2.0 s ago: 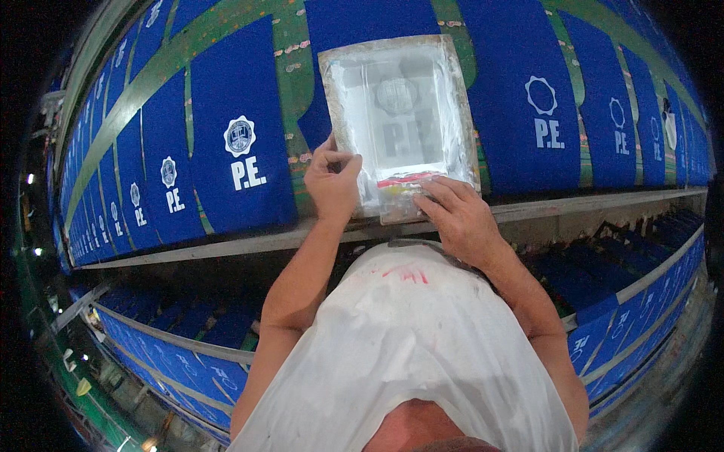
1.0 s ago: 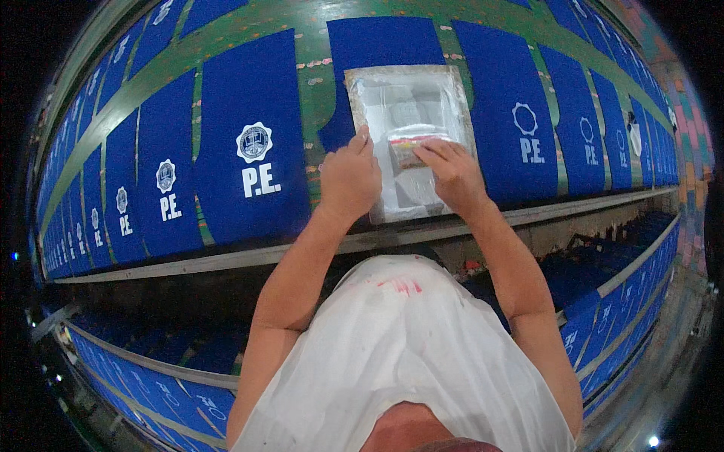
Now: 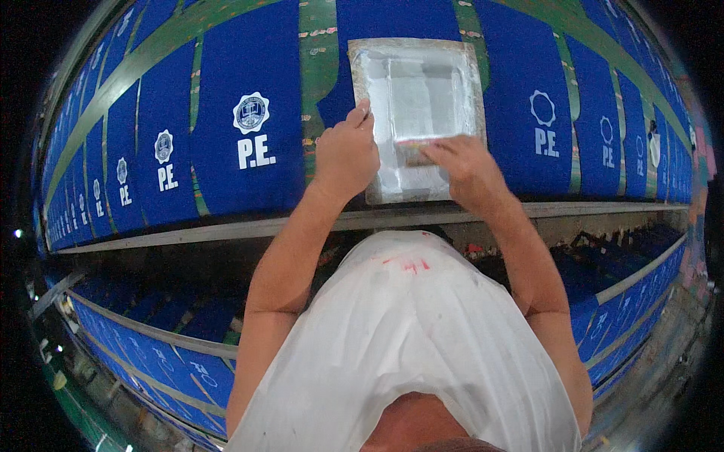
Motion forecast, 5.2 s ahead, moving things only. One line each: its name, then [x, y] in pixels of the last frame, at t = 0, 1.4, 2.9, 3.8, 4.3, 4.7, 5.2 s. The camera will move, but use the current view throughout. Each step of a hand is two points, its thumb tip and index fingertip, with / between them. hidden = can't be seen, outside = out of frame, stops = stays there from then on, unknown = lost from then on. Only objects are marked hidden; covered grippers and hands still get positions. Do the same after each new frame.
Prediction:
wooden silk-screen printing frame: [417, 120] [419, 118] [419, 120] [414, 119] [413, 114] [388, 111] [390, 111]
paint-stained squeegee with red stripe: [427, 151] [420, 74] [429, 154] [422, 173] [431, 185] stops
left hand: [368, 141]/[369, 117] [370, 142]/[369, 124] [356, 109]/[363, 80] [351, 102]/[358, 76] [350, 91]/[360, 69] [323, 94]/[337, 69] [332, 112]/[335, 91]
right hand: [448, 167]/[427, 150] [442, 84]/[420, 71] [455, 154]/[437, 144] [446, 185]/[425, 171] [485, 212]/[490, 190] [551, 242]/[562, 227] [555, 220]/[564, 205]

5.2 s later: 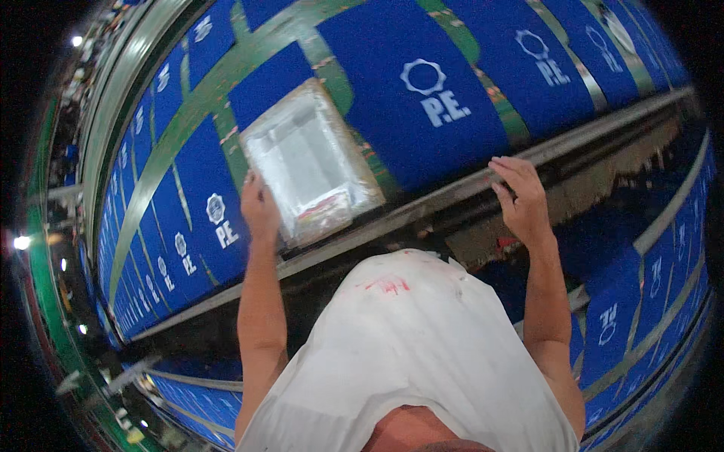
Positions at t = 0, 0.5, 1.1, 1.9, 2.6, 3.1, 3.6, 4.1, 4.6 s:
wooden silk-screen printing frame: [309, 163] [318, 163] [311, 160] [370, 109] [430, 98] stops
paint-stained squeegee with red stripe: [325, 215] [325, 215] [327, 220] [412, 174] [469, 158] [468, 156] [460, 147] [469, 154] [422, 81]
left hand: [262, 188]/[258, 172] [293, 204]/[275, 185] [295, 212]/[288, 204] [346, 169]/[328, 161] [405, 144]/[398, 143] [406, 145]/[400, 144] [403, 146]/[397, 143] [407, 133]/[388, 112] [400, 133]/[390, 114]
right hand: [497, 185]/[493, 163] [329, 58]/[322, 59] [307, 40]/[308, 65] [482, 143]/[463, 121] [528, 132]/[509, 119] [520, 134]/[507, 118] [481, 160]/[462, 144] [497, 157]/[470, 145] [449, 84]/[425, 77]

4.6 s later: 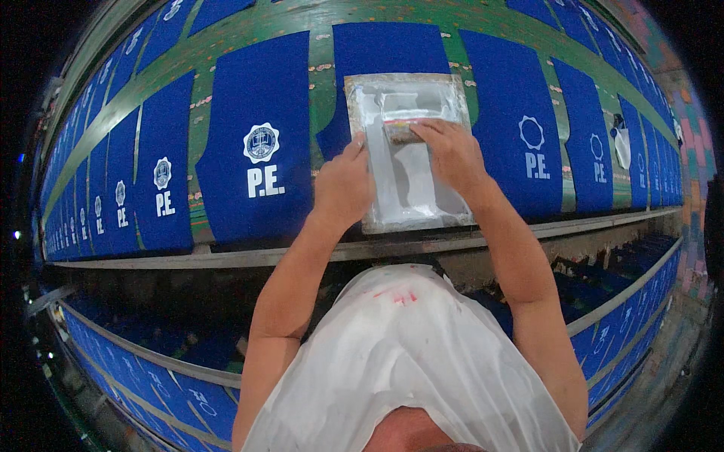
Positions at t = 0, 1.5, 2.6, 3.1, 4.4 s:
paint-stained squeegee with red stripe: [411, 130] [424, 216] [418, 181] [409, 93] [411, 140]
left hand: [366, 172]/[364, 148] [336, 147]/[355, 116] stops
right hand: [434, 142]/[415, 126] [447, 228]/[431, 211] [444, 191]/[424, 178] [433, 96]/[415, 84] [440, 145]/[417, 133]

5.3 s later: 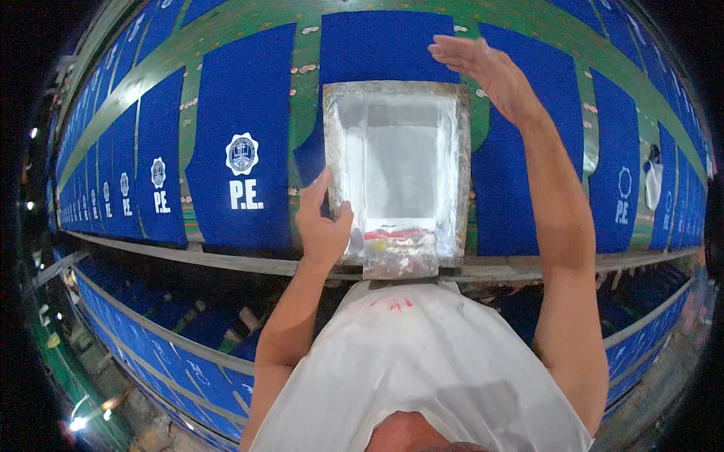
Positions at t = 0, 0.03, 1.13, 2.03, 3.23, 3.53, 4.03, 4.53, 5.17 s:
wooden silk-screen printing frame: [397, 173] [396, 173] [394, 162] [539, 178] [528, 174] [532, 176] [541, 182] stops
paint-stained squeegee with red stripe: [399, 252] [399, 252] [400, 249] [532, 254] [527, 246] [536, 235] [539, 239] [547, 159] [546, 169]
left hand: [343, 205]/[327, 171] [343, 205]/[328, 172] [341, 207]/[338, 206] [499, 213]/[506, 214] [489, 199]/[488, 201] [496, 196]/[494, 192] [487, 185]/[500, 161] [487, 189]/[498, 167] [483, 189]/[495, 168]
right hand: [473, 50]/[434, 49] [470, 28]/[427, 36] [481, 207]/[470, 195] [584, 240]/[578, 216] [544, 270]/[543, 255] [549, 252]/[543, 236] [550, 258]/[544, 241] [558, 172]/[547, 152] [562, 181]/[548, 164]

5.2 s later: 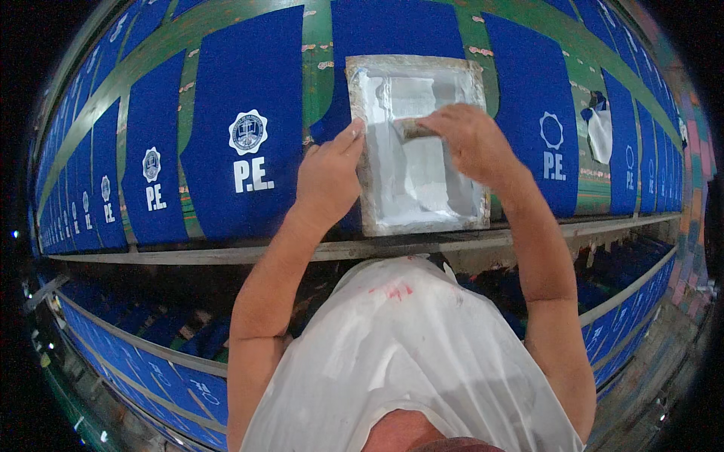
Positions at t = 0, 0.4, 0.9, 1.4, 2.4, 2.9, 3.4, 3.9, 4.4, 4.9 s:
paint-stained squeegee with red stripe: [421, 128] [430, 213] [432, 218] [420, 133] [431, 209] [418, 84] [431, 218] [418, 80] [427, 206] [416, 80]
left hand: [347, 163]/[361, 139] [353, 155]/[361, 134] [346, 183]/[360, 157] [349, 186]/[363, 162] [342, 158]/[362, 125] [340, 159]/[355, 129] stops
right hand: [448, 138]/[421, 121] [447, 235]/[422, 216] [455, 238]/[438, 219] [444, 153]/[423, 132] [458, 224]/[434, 207] [442, 90]/[423, 77] [453, 234]/[433, 217] [443, 85]/[421, 73] [457, 217]/[437, 203] [441, 86]/[424, 72]

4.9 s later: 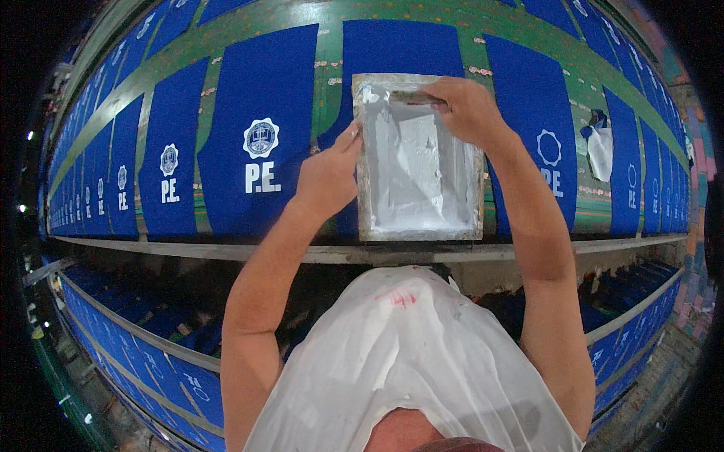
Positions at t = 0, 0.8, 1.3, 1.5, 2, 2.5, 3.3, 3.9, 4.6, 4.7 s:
paint-stained squeegee with red stripe: [419, 98] [423, 231] [419, 234] [421, 234] [428, 241] [419, 235] [438, 236] stops
left hand: [345, 167]/[359, 137] [362, 179]/[353, 149] [363, 193]/[353, 162] [364, 195]/[366, 176] [370, 205]/[375, 204] [358, 189]/[356, 187] [384, 189]/[378, 190] stops
right hand: [440, 104]/[424, 91] [451, 235]/[446, 209] [456, 29]/[424, 45] [451, 30]/[420, 48] [498, 47]/[465, 49] [484, 209]/[475, 188] [504, 219]/[502, 196] [497, 223]/[502, 197] stops

